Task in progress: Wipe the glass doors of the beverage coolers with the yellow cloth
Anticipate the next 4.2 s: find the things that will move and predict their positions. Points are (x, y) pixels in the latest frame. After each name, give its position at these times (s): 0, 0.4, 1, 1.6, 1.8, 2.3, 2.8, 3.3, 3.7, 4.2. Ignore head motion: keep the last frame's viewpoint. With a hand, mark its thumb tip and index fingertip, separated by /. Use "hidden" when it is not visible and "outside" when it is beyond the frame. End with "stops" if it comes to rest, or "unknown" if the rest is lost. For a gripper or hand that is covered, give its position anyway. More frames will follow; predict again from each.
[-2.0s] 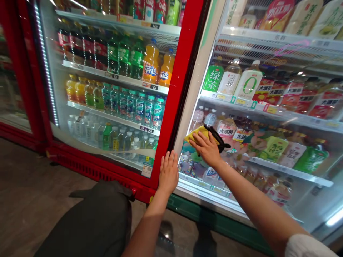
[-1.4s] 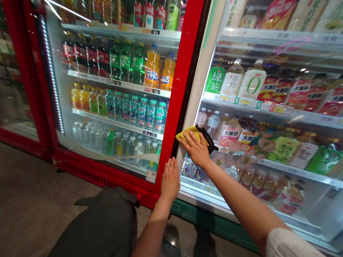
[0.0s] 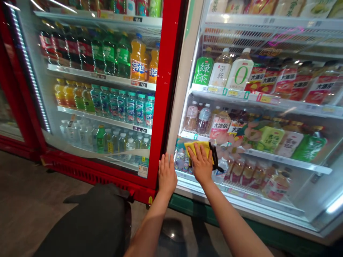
yellow cloth with black trim: (200, 153) (215, 156) (235, 174) (248, 168) (282, 171) (289, 179) (293, 187) (299, 189) (321, 201) (337, 208)
left hand: (170, 170)/(172, 155) (183, 168)/(186, 153) (203, 167)/(209, 153) (222, 172)/(233, 159) (225, 174)/(236, 161) (234, 189)/(251, 179) (245, 188)/(262, 180) (267, 187)/(283, 184) (278, 191)/(296, 190) (291, 202)/(310, 201)
right hand: (192, 161)/(186, 150) (204, 163)/(202, 151) (228, 176)/(223, 164) (245, 173)/(237, 163) (264, 172)/(266, 160) (271, 178)/(282, 167) (279, 186)/(288, 174) (291, 187)/(297, 176) (309, 197)/(321, 186) (326, 204)/outside

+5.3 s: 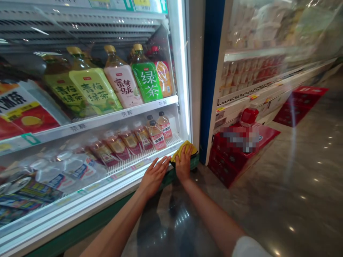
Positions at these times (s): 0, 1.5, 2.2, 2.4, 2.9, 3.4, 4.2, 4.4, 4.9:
yellow cloth with black trim: (184, 153) (192, 148) (181, 158) (177, 164) (166, 166) (159, 171) (117, 184) (129, 189) (103, 204)
left hand: (162, 173)/(172, 162) (153, 184)/(162, 171) (137, 195)/(149, 180) (133, 200)/(144, 184) (119, 206)/(131, 189) (98, 219)/(115, 199) (55, 248)/(75, 224) outside/(62, 232) outside/(38, 250)
right hand: (181, 154)/(188, 144) (184, 152)/(189, 141) (175, 161)/(182, 150) (171, 167)/(176, 155) (157, 171)/(157, 160) (150, 180)/(145, 173) (111, 196)/(95, 194) (127, 197)/(110, 203) (105, 212)/(82, 223)

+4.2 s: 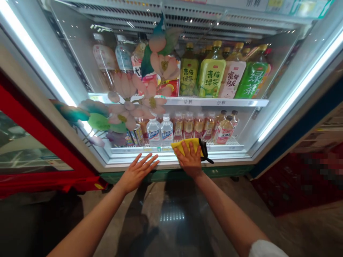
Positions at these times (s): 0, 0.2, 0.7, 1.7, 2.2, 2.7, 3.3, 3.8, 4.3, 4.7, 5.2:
yellow cloth with black trim: (189, 149) (195, 157) (179, 158) (145, 157) (122, 151) (97, 144) (97, 157) (106, 169) (116, 173) (136, 172) (145, 164)
left hand: (146, 171)/(159, 162) (137, 172)/(151, 163) (125, 176)/(138, 166) (106, 181)/(116, 166) (98, 185)/(106, 168) (95, 187)/(102, 169) (89, 193)/(93, 175) (90, 199)/(96, 180) (95, 204)/(103, 184) (107, 196)/(118, 179) (111, 191)/(124, 175)
right hand: (180, 156)/(176, 149) (191, 163)/(180, 161) (177, 165)/(164, 164) (143, 167)/(128, 167) (120, 162)/(101, 163) (96, 157)/(71, 155) (97, 168)/(75, 167) (106, 178)/(85, 178) (117, 182)/(100, 182) (139, 180)/(122, 181) (145, 174)/(130, 173)

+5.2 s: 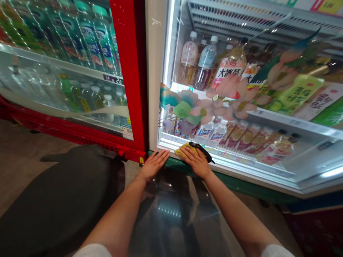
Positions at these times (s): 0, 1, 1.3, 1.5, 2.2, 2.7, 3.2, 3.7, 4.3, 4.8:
yellow cloth with black trim: (192, 153) (225, 166) (233, 160) (236, 169) (267, 170) (279, 176) (280, 180) (287, 179) (312, 179) (321, 173)
left hand: (157, 165)/(169, 155) (183, 165)/(195, 161) (191, 165)/(204, 162) (197, 166)/(209, 164) (210, 168)/(227, 167) (224, 173)/(241, 172) (236, 177)/(253, 174) (255, 180)/(273, 180) (272, 179)/(292, 179) (268, 175)/(290, 174)
right hand: (189, 162)/(179, 155) (219, 171)/(210, 165) (227, 167)/(218, 160) (231, 173)/(222, 166) (252, 174)/(251, 163) (263, 177)/(277, 170) (269, 178)/(287, 173) (282, 178)/(296, 177) (306, 177)/(325, 178) (307, 170)/(329, 168)

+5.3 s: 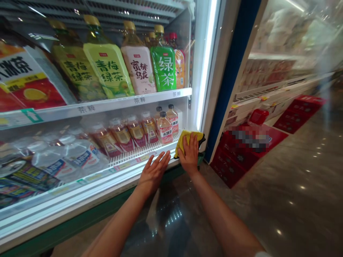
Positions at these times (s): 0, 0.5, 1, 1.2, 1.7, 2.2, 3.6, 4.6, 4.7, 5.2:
yellow cloth with black trim: (190, 143) (181, 152) (168, 157) (169, 148) (157, 153) (141, 162) (69, 198) outside outside outside
left hand: (159, 169)/(171, 157) (142, 177)/(154, 163) (121, 189)/(133, 171) (111, 195)/(125, 175) (91, 206)/(109, 186) (75, 218)/(95, 196) outside outside outside outside
right hand: (182, 145)/(187, 132) (173, 156)/(173, 145) (159, 164)/(154, 153) (158, 158)/(156, 144) (144, 164)/(139, 152) (129, 173)/(121, 161) (69, 213)/(31, 225) outside outside outside

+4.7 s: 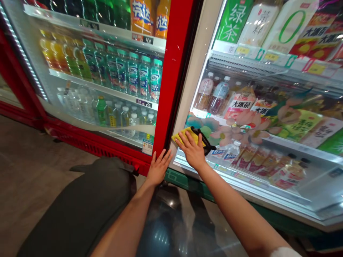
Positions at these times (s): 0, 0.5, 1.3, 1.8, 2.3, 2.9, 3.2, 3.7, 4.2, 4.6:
yellow cloth with black trim: (191, 139) (181, 150) (178, 166) (176, 162) (179, 158) (185, 121) (199, 69) (223, 1) outside hidden
left hand: (163, 168)/(173, 154) (155, 171)/(163, 157) (147, 183)/(158, 168) (146, 176)/(155, 164) (153, 168)/(160, 158) (160, 127)/(169, 116) (168, 80)/(179, 55) (180, 32)/outside outside unknown
right hand: (184, 148)/(175, 140) (176, 158)/(166, 151) (174, 174)/(166, 168) (170, 170)/(163, 166) (173, 165)/(166, 162) (178, 129)/(166, 122) (187, 82)/(176, 65) (202, 25)/outside outside unknown

